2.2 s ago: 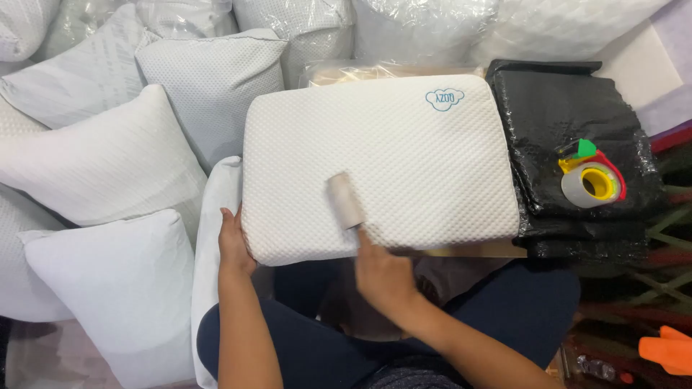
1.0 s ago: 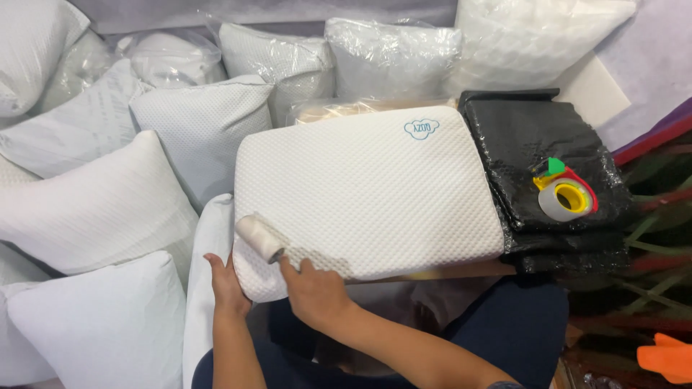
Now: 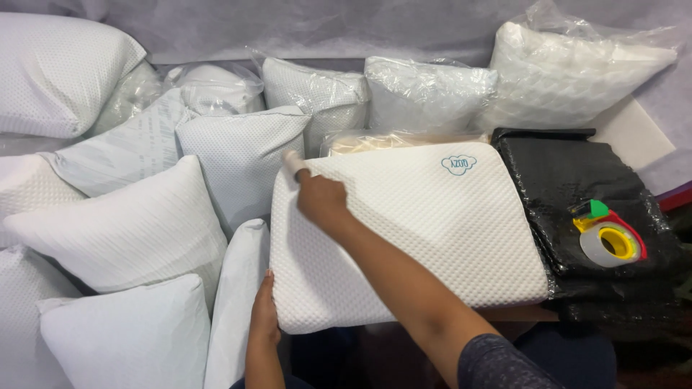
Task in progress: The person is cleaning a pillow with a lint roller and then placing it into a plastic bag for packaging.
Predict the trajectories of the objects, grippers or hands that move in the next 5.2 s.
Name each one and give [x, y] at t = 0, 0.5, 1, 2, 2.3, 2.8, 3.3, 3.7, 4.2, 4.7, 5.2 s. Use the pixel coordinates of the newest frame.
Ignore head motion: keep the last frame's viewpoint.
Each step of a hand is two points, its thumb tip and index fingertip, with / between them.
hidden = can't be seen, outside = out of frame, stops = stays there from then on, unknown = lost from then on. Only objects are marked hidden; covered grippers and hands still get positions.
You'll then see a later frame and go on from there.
white quilted pillow with cloud logo: [404, 236] [386, 240] [397, 242] [401, 227] [396, 213] [402, 211] [400, 212] [397, 205] [386, 214] [399, 205] [393, 182]
lint roller: [294, 164] [462, 145] [367, 198] [575, 190] [527, 182] [340, 279] [503, 201] [307, 277] [518, 227] [545, 172] [512, 202]
left hand: [268, 270]/[277, 270] [269, 271]/[280, 271] [272, 272]/[281, 272] [276, 266]/[270, 255] [289, 267]/[277, 256] [275, 277]/[280, 257] [285, 280]/[284, 263] [270, 284]/[289, 263] [281, 284]/[289, 270] [322, 304]/[260, 261] [259, 227]/[257, 231]
right hand: [310, 191]/[304, 177] [474, 168]/[470, 163] [389, 237]/[381, 217] [548, 236]/[568, 221] [520, 220]/[537, 213] [364, 320]/[355, 302] [507, 229]/[508, 224] [332, 314]/[323, 296] [520, 261]/[523, 254] [515, 212]/[538, 207] [492, 237]/[497, 233]

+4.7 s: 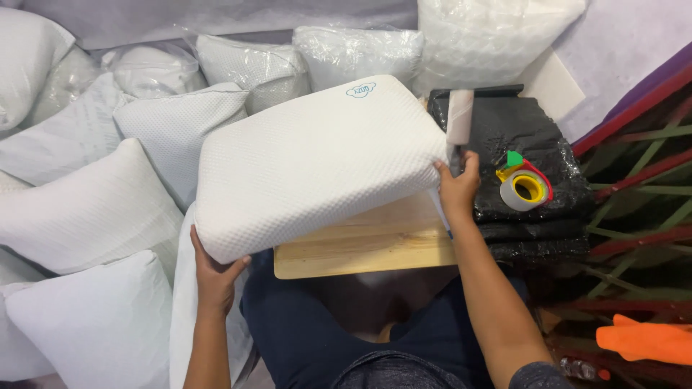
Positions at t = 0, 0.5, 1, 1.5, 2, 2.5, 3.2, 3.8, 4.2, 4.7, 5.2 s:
white quilted pillow with cloud logo: [322, 164] [317, 144] [320, 143] [319, 151] [324, 172] [322, 181] [293, 124] [307, 106] [313, 135] [325, 145] [328, 152]
lint roller: [460, 124] [425, 154] [228, 204] [464, 168] [379, 176] [425, 129] [469, 88] [481, 71] [483, 105] [316, 162] [324, 166]
left hand: [252, 257]/[191, 224] [190, 194]/[187, 198] [193, 196]/[186, 199] [197, 206]/[188, 209] [230, 259]/[202, 236] [214, 199]/[218, 206] [200, 200]/[178, 177] [200, 170]/[162, 135] [224, 185]/[171, 146] [230, 194]/[195, 162] [232, 206]/[213, 176]
right hand: [437, 164]/[456, 157] [409, 188]/[416, 184] [251, 237]/[256, 224] [449, 195]/[451, 192] [388, 208]/[391, 200] [422, 163]/[435, 157] [432, 121]/[446, 109] [431, 114]/[449, 94] [454, 143]/[464, 134] [322, 210]/[327, 193] [346, 212]/[345, 189]

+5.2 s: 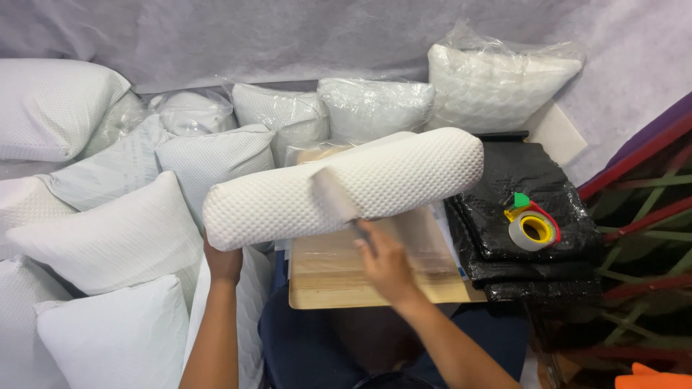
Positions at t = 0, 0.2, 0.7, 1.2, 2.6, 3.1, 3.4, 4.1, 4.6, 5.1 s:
white quilted pillow with cloud logo: [344, 188] [345, 199] [350, 223] [331, 222] [334, 223] [321, 224] [329, 221] [327, 226] [335, 221] [329, 232]
lint roller: [341, 201] [494, 173] [489, 186] [457, 196] [293, 268] [418, 163] [334, 190] [375, 137] [377, 179] [439, 218]
left hand: [256, 234]/[240, 207] [254, 246]/[243, 220] [262, 265]/[247, 247] [242, 267]/[227, 257] [231, 277]/[237, 261] [233, 275]/[235, 263] [234, 270]/[238, 253] [239, 273]/[241, 259] [222, 244]/[240, 251] [250, 255]/[230, 246]
right hand: [359, 243]/[359, 222] [474, 204]/[484, 202] [463, 217]/[470, 201] [457, 224]/[468, 216] [321, 296]/[312, 277] [425, 186]/[430, 181] [351, 214]/[351, 205] [383, 150]/[392, 149] [383, 209]/[396, 214] [396, 243]/[411, 249]

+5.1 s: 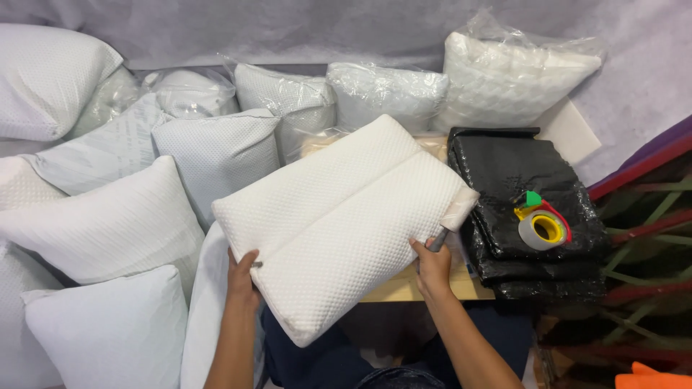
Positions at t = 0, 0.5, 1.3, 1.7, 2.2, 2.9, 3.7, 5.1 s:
white quilted pillow with cloud logo: [341, 225] [323, 208] [379, 208] [390, 211] [317, 221] [313, 224] [294, 224] [328, 203]
lint roller: [455, 214] [424, 168] [412, 258] [357, 281] [470, 226] [409, 103] [407, 108] [466, 131]
left hand: [259, 247]/[236, 237] [268, 298]/[282, 281] [278, 278]/[330, 245] [302, 272]/[337, 256] [264, 300]/[245, 301] [287, 301]/[245, 291] [227, 303]/[200, 279] [303, 244]/[264, 245]
right hand: [409, 238]/[424, 245] [403, 204]/[409, 198] [415, 294]/[411, 288] [370, 315]/[378, 306] [450, 254]/[452, 262] [387, 133]/[395, 128] [393, 148]/[399, 137] [430, 169]/[442, 172]

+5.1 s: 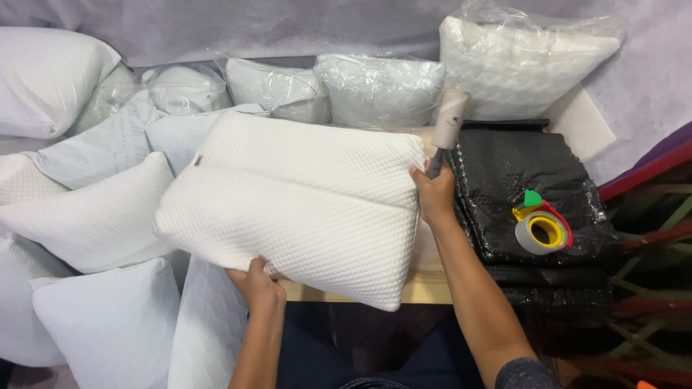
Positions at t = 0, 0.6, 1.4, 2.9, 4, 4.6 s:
white quilted pillow with cloud logo: [297, 203] [277, 164] [294, 164] [319, 223] [261, 206] [256, 202]
lint roller: [448, 126] [395, 120] [349, 206] [404, 61] [394, 58] [394, 58]
clear plastic bag: [386, 220] [386, 220] [386, 220] [386, 220] [386, 220] [388, 176]
left hand: [266, 245]/[230, 245] [229, 232]/[239, 230] [216, 219]/[239, 221] [277, 279]/[256, 292] [217, 241]/[202, 246] [213, 233]/[218, 229]
right hand: [410, 168]/[422, 171] [362, 172]/[377, 177] [351, 244]/[356, 245] [413, 88]/[430, 65] [411, 225]/[418, 222] [436, 200]/[437, 200]

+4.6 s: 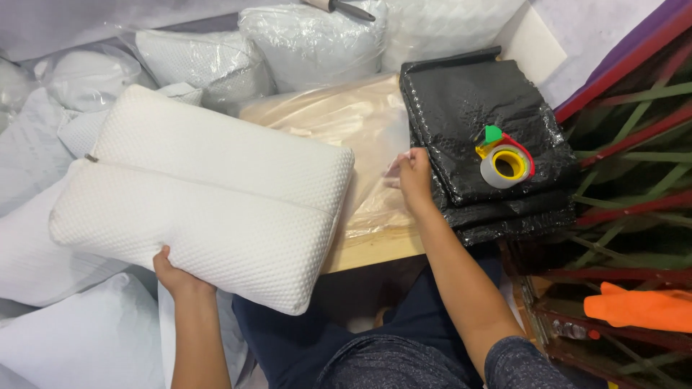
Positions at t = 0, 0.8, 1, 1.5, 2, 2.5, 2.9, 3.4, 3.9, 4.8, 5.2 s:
white quilted pillow with cloud logo: [208, 197] [199, 230] stops
clear plastic bag: [346, 140] hidden [245, 226] [235, 259] outside outside [132, 214] [92, 215] [119, 237] [203, 226] [240, 218]
left hand: [168, 241]/[176, 232] [259, 244]/[191, 229] [349, 237]/[272, 190] [135, 311]/[144, 304] unknown
right hand: [402, 156]/[403, 155] [400, 60]/[407, 64] [310, 164]/[323, 159] [364, 163]/[378, 135] [304, 102]/[309, 113] [260, 108]/[260, 112] [231, 59]/[232, 47] [283, 112]/[302, 100] [300, 165]/[298, 151] [389, 236]/[395, 241] [358, 155]/[353, 173]

